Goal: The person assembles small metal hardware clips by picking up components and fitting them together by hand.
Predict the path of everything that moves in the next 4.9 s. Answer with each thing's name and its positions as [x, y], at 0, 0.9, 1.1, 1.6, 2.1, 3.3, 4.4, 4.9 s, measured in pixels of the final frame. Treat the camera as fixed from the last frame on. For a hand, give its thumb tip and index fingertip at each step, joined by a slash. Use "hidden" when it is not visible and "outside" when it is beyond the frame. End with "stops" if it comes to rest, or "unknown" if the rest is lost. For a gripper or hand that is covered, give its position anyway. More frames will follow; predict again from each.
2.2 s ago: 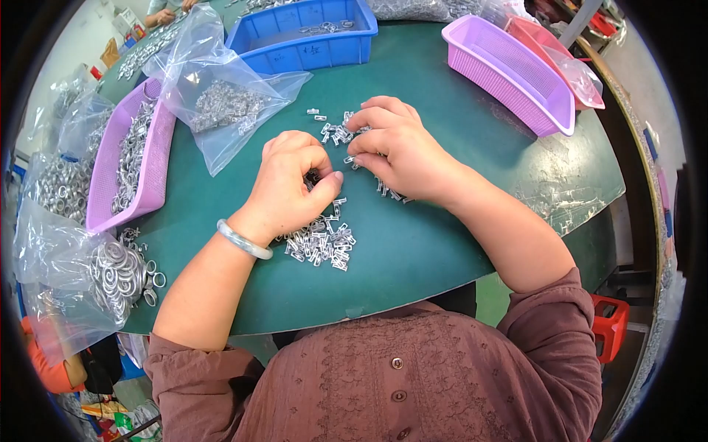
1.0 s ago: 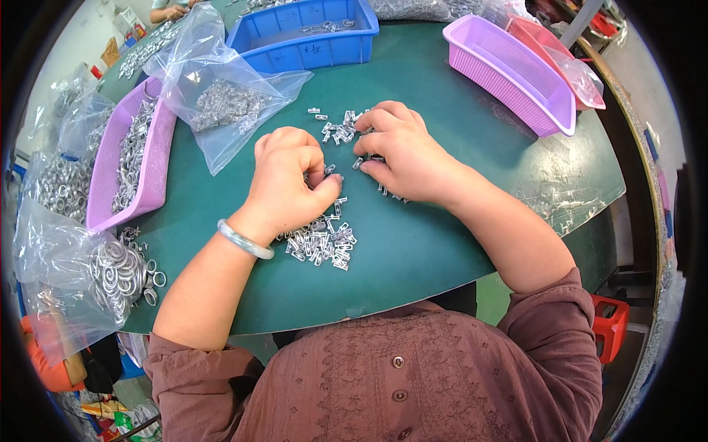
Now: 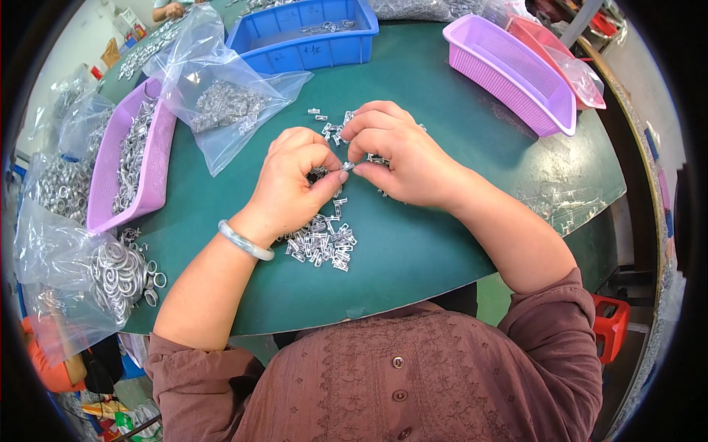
right hand: [359, 169]/[358, 160] [374, 160]/[368, 156] [375, 157]/[370, 153] [364, 165]/[360, 156] [360, 170]/[355, 161] [370, 173]/[363, 158] [363, 166]/[347, 161] [362, 170]/[352, 158]

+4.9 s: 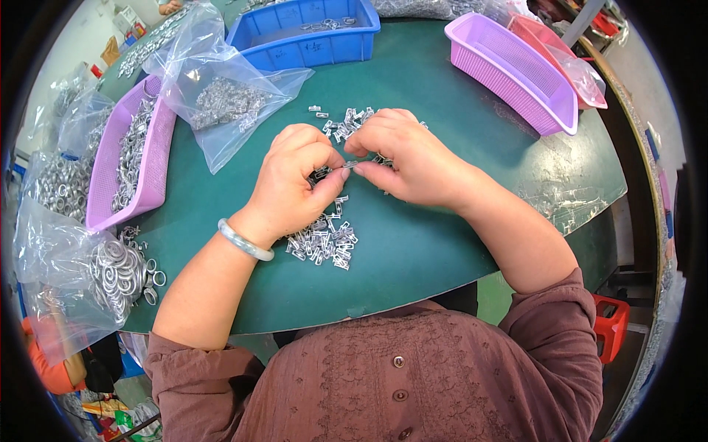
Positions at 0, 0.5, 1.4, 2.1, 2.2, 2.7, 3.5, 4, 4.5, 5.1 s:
small silver metal clip: [351, 165] [350, 167] [333, 167] hidden hidden hidden hidden hidden hidden hidden
small silver metal clip: hidden hidden hidden [364, 164] [360, 163] [350, 159] [350, 159] [350, 159] [330, 167] hidden
left hand: [341, 174]/[334, 170] [337, 177]/[333, 168] [336, 180]/[316, 183] [336, 179]/[324, 179] [340, 178]/[327, 178] [347, 171]/[340, 168] [342, 171]/[340, 157] [344, 170]/[341, 159] [332, 175]/[312, 180] [351, 177]/[344, 165]
right hand: [363, 168]/[354, 156] [364, 171]/[360, 163] [378, 162]/[374, 157] [371, 156]/[369, 154] [367, 156]/[364, 153] [360, 162]/[357, 153] [361, 161]/[364, 153] [366, 159]/[363, 151] [378, 155]/[369, 152] [353, 165]/[354, 154]

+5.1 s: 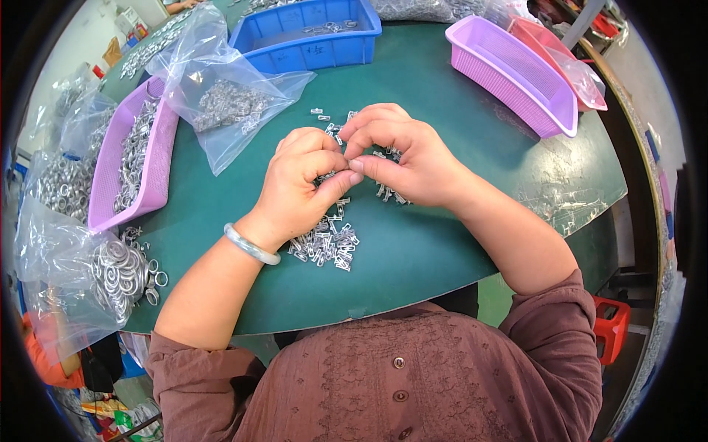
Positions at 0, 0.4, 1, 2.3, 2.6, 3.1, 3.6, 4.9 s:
small silver metal clip: hidden hidden hidden [352, 159] [353, 156] [348, 157] [335, 167] hidden
left hand: [354, 179]/[346, 167] [346, 170]/[337, 163] [345, 170]/[334, 161] [347, 170]/[343, 163] [342, 167]/[341, 157] [340, 167]/[335, 157] [335, 179]/[318, 182] [345, 170]/[334, 161]
right hand: [356, 168]/[356, 157] [360, 160]/[360, 151] [362, 165]/[357, 155] [362, 165]/[359, 151] [363, 162]/[362, 151] [368, 157]/[363, 148] [377, 168]/[371, 169] [362, 164]/[361, 154]

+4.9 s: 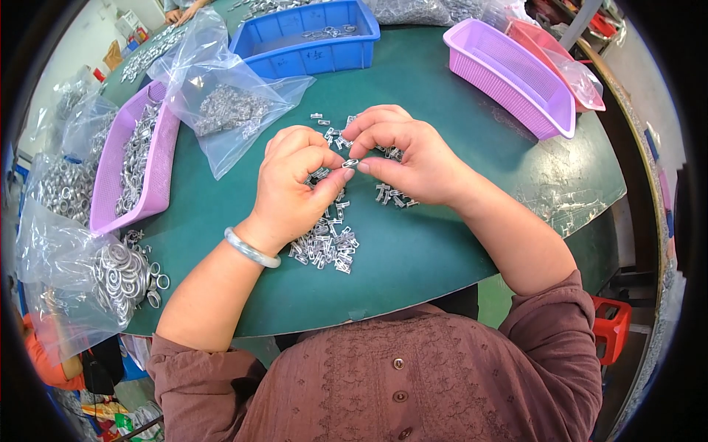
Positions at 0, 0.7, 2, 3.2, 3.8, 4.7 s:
small silver metal clip: [351, 164] [333, 173] hidden hidden hidden hidden
left hand: [344, 174]/[334, 165] [338, 179]/[320, 180] [343, 174]/[340, 163] [337, 165]/[337, 171] [328, 166]/[331, 176] [337, 172]/[334, 178]
right hand: [361, 168]/[360, 158] [386, 164]/[384, 160] [363, 169]/[365, 161] [368, 158]/[367, 157] [361, 183]/[364, 170] [364, 171]/[361, 167]

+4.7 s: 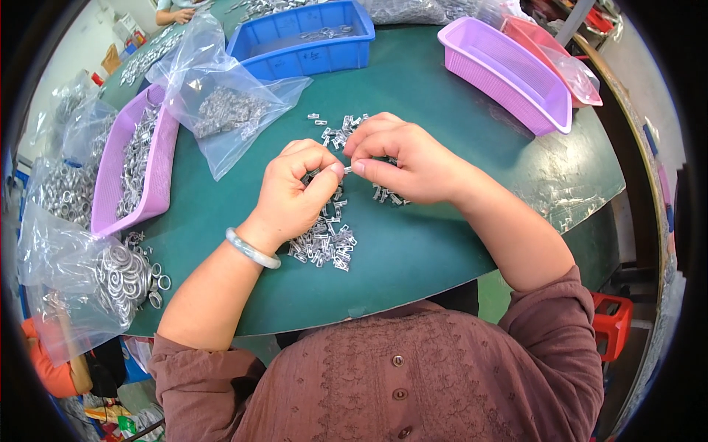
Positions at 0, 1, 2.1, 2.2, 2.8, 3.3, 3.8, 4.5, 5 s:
left hand: [333, 171]/[331, 177] [345, 194]/[345, 182] [340, 177]/[335, 166] [339, 177]/[334, 166] [333, 193]/[325, 187] [352, 187]/[340, 187] [344, 179]/[338, 169] [333, 195]/[319, 192] [345, 179]/[345, 182]
right hand: [360, 170]/[358, 166] [376, 179]/[374, 178] [361, 171]/[360, 161] [360, 172]/[358, 161] [382, 195]/[382, 183] [359, 190]/[359, 181] [361, 180]/[359, 167] [386, 198]/[385, 186] [355, 181]/[361, 167]

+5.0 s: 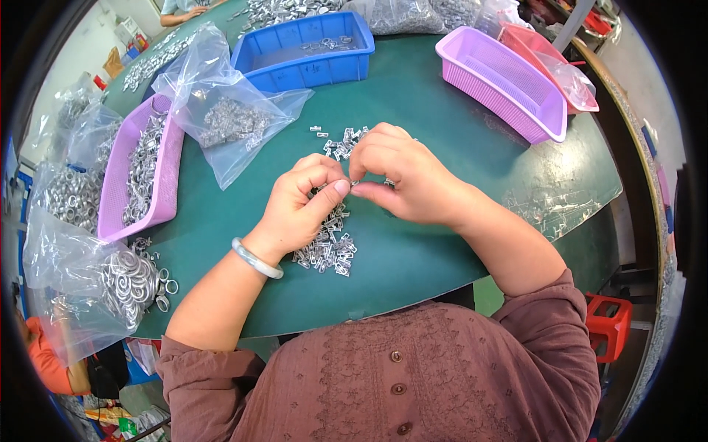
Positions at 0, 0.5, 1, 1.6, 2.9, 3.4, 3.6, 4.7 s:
small silver metal clip: hidden hidden hidden hidden [350, 186] [356, 207] hidden hidden
left hand: [347, 189]/[346, 192] [346, 186]/[343, 182] [345, 191]/[340, 180] [335, 208]/[329, 197] [343, 196]/[335, 192] [340, 206]/[338, 200] [346, 214]/[349, 205] [352, 195]/[343, 192]
right hand: [356, 191]/[362, 178] [361, 185]/[363, 176] [368, 180]/[364, 168] [391, 182]/[389, 184] [392, 196]/[390, 190] [388, 185]/[389, 187] [389, 191]/[390, 193] [362, 186]/[354, 179]

